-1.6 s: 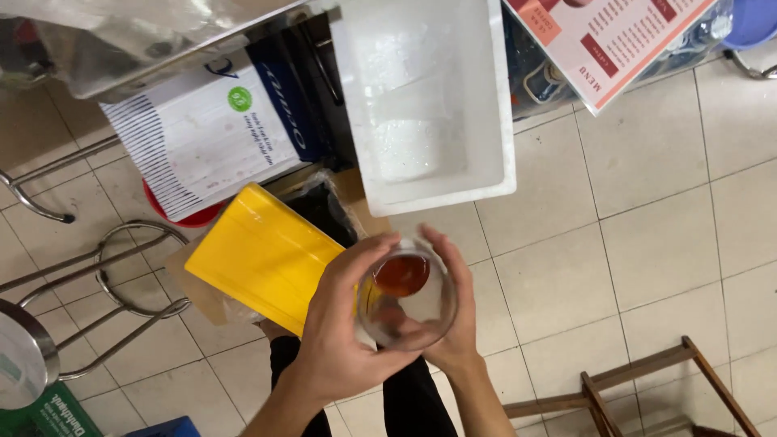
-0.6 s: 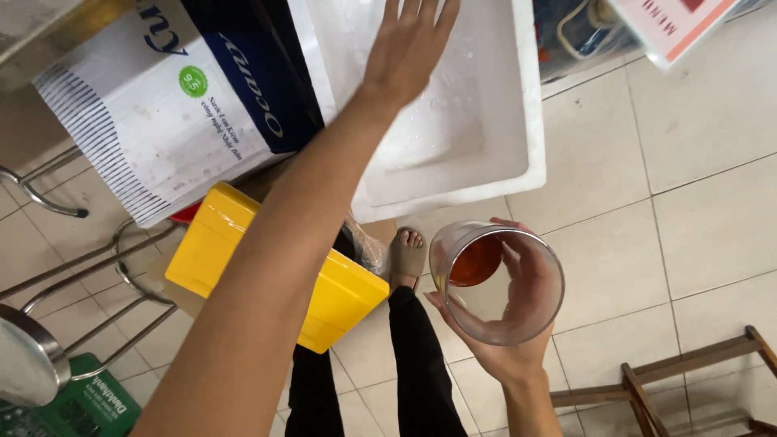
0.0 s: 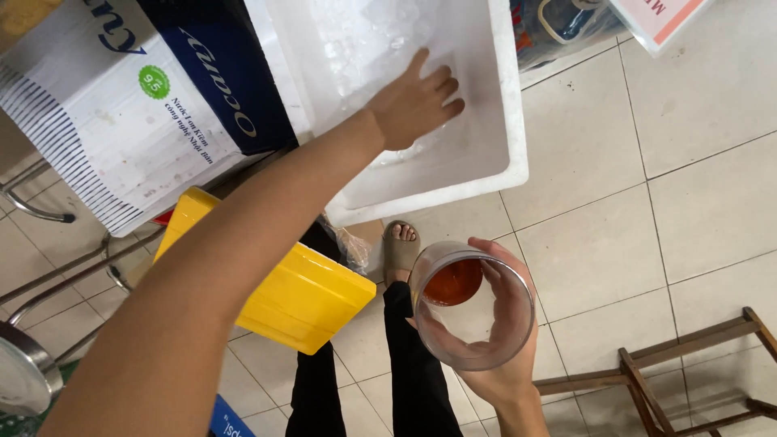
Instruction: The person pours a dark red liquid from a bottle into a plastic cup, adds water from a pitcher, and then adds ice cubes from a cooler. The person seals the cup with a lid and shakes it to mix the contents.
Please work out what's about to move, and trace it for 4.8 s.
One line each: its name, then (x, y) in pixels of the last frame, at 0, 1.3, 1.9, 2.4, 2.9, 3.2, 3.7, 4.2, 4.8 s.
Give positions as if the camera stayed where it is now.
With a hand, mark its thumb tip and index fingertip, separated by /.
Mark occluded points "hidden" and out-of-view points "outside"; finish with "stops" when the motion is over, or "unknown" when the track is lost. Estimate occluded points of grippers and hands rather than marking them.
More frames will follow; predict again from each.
clear plastic shaker cup: (470, 302) (450, 344) (473, 240) (485, 205) (497, 217) (485, 193) (470, 312) (494, 315) (468, 329)
thin clear plastic scoop cup: (407, 103) (458, 93) (438, 119) hidden hidden hidden (357, 36) (412, 86) (408, 102)
left hand: (414, 121)/(458, 94) (444, 145)/(470, 112) (415, 157)/(476, 50) (492, 89)/(514, 106) (558, 103)/(562, 129) (397, 70)/outside (381, 76)/(394, 18) (429, 125)/(461, 98) (419, 134)/(450, 132)
right hand: (411, 322)/(487, 244) (409, 358)/(482, 278) (411, 272)/(506, 196) (410, 221)/(508, 141) (413, 216)/(516, 141) (425, 220)/(537, 145) (418, 324)/(507, 256) (442, 325)/(529, 263) (424, 337)/(502, 277)

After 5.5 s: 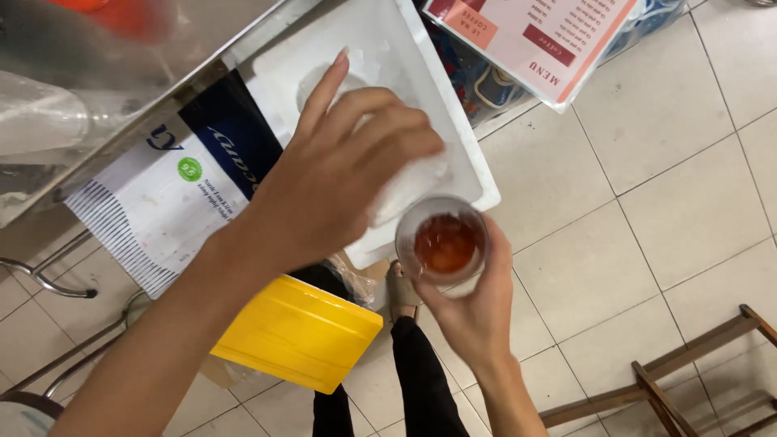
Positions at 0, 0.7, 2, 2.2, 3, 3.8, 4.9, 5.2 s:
clear plastic shaker cup: (443, 243) (445, 229) (415, 325) (418, 346) (477, 355) (450, 352) hidden hidden
thin clear plastic scoop cup: (376, 152) (336, 142) (334, 200) (334, 200) hidden hidden hidden hidden
yellow cooler lid: (295, 328) (295, 328) (279, 337) (265, 345) (357, 168) (372, 135) (373, 163) (373, 163)
left hand: (389, 167)/(439, 146) (434, 166)/(432, 166) (255, 349)/(242, 361) (220, 376)/(209, 376) (277, 174)/(263, 174) (294, 135)/(260, 122) unknown
right hand: (409, 277)/(479, 215) (398, 251)/(467, 187) (357, 346)/(417, 278) (360, 365)/(422, 299) (406, 367)/(492, 302) (361, 377)/(466, 272) unknown

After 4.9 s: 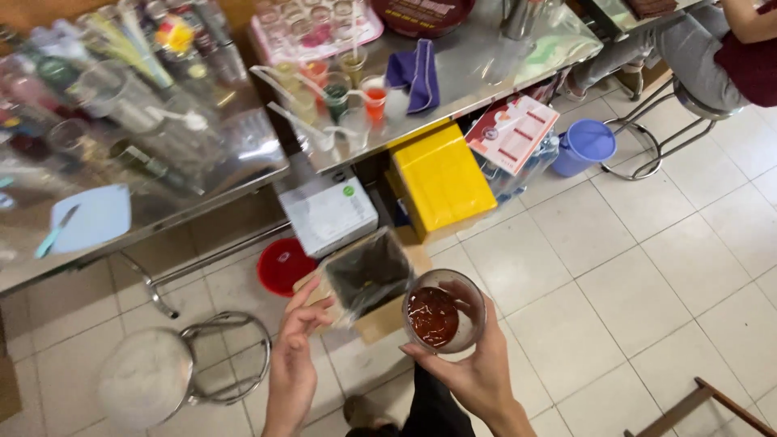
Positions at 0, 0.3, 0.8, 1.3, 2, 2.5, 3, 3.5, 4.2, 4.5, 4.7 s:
clear plastic shaker cup: (442, 312) outside outside outside outside outside outside outside outside outside outside
left hand: (297, 334)/(333, 322) outside outside outside outside outside outside outside outside outside outside
right hand: (406, 350)/(450, 283) outside/(368, 413) outside outside outside outside outside outside outside outside outside

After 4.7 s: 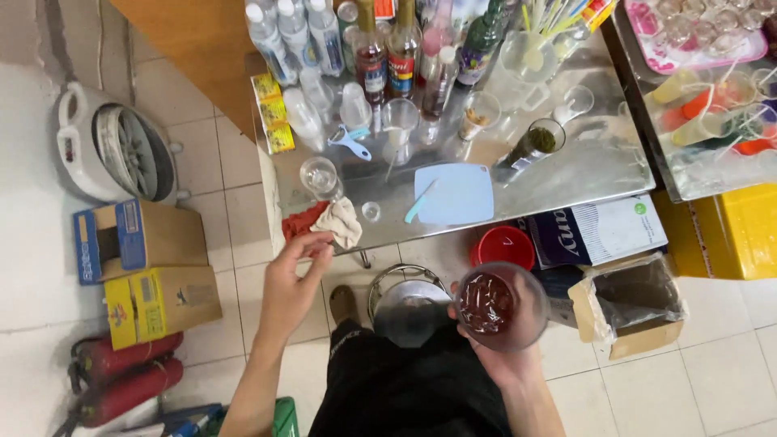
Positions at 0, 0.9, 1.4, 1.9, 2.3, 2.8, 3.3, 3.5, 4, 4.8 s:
clear plastic shaker cup: (499, 306) (550, 236) (496, 203) (494, 189) (462, 176) (455, 182) (448, 188) (466, 198) (510, 238) (522, 237)
clear domed shaker strainer lid: (319, 177) (314, 178) (383, 182) (372, 198) (404, 163) (456, 153) (449, 158) (481, 155) (563, 167) (575, 161)
left hand: (333, 249)/(332, 234) (342, 180)/(289, 176) (406, 206)/(371, 159) (399, 220)/(358, 174) (445, 204)/(361, 113) (510, 179)/(462, 114) (491, 177)/(455, 121) (527, 185)/(500, 115) (592, 209)/(593, 128) (630, 170)/(620, 155)
right hand: (505, 276)/(460, 276) (558, 214)/(512, 220) (516, 188)/(475, 193) (502, 167)/(462, 183) (479, 140)/(428, 151) unknown

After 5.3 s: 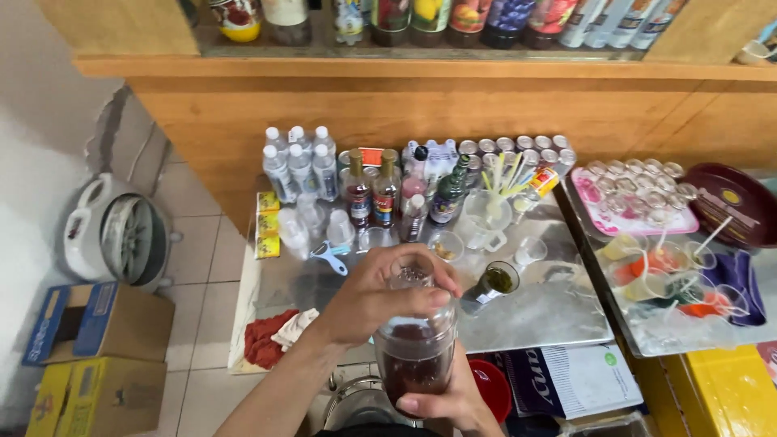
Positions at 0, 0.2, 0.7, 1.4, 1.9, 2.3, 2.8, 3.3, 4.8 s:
clear plastic shaker cup: (416, 368) (411, 361) (421, 314) (407, 340) (426, 320) (447, 300) (494, 239) (502, 256) (409, 340)
clear domed shaker strainer lid: (415, 303) (406, 300) (411, 264) (406, 289) (427, 276) (450, 257) (533, 166) (538, 194) (391, 324)
left hand: (445, 302)/(446, 292) (433, 294)/(436, 285) (437, 273)/(451, 228) (440, 286)/(442, 278) (441, 253)/(484, 233) (367, 277)/(374, 272) (355, 339)/(340, 311) (351, 332)/(341, 317) (436, 274)/(444, 193)
right hand: (404, 397)/(405, 316) (404, 391)/(395, 312) (389, 340)/(427, 272) (374, 369)/(416, 291) (394, 351)/(440, 266) (424, 337)/(441, 269) (498, 310)/(450, 221) (503, 314)/(483, 222) (388, 370)/(421, 286)

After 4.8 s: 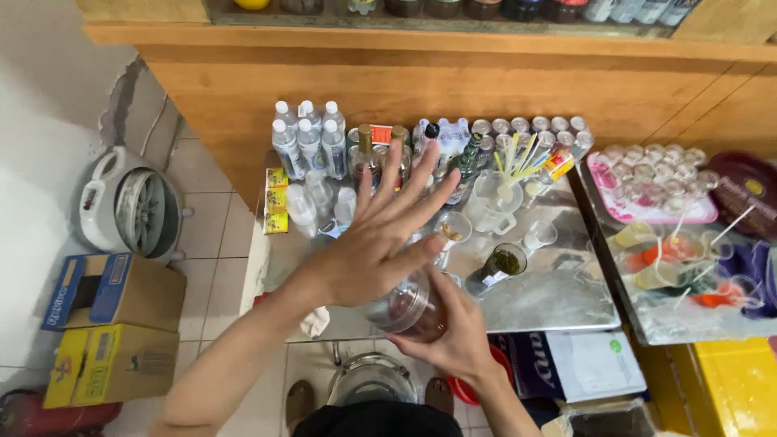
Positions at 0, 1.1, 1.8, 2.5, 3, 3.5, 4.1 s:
clear plastic shaker cup: (413, 311) (436, 329) (468, 358) (506, 370) (515, 358) (533, 332) (483, 309)
clear domed shaker strainer lid: (395, 295) (425, 292) (463, 320) (508, 336) (525, 329) (571, 299) (514, 266)
small clear shaker cap: hidden (409, 270) (449, 294) (503, 311) (529, 307) (589, 279) (528, 243)
red cloth: (261, 299) (282, 299) (285, 250) (358, 263) (345, 314) (323, 264) (315, 255)
left hand: (440, 238)/(452, 160) (294, 319)/(264, 294) (277, 259)/(272, 263) (363, 273)/(371, 253) (359, 331)/(356, 302) (338, 269)/(329, 248) (303, 262)/(308, 250)
right hand: (391, 339)/(426, 258) (410, 355)/(439, 290) (433, 379)/(481, 316) (471, 388)/(530, 332) (481, 375)/(532, 333) (509, 355)/(518, 335) (470, 330)/(480, 282)

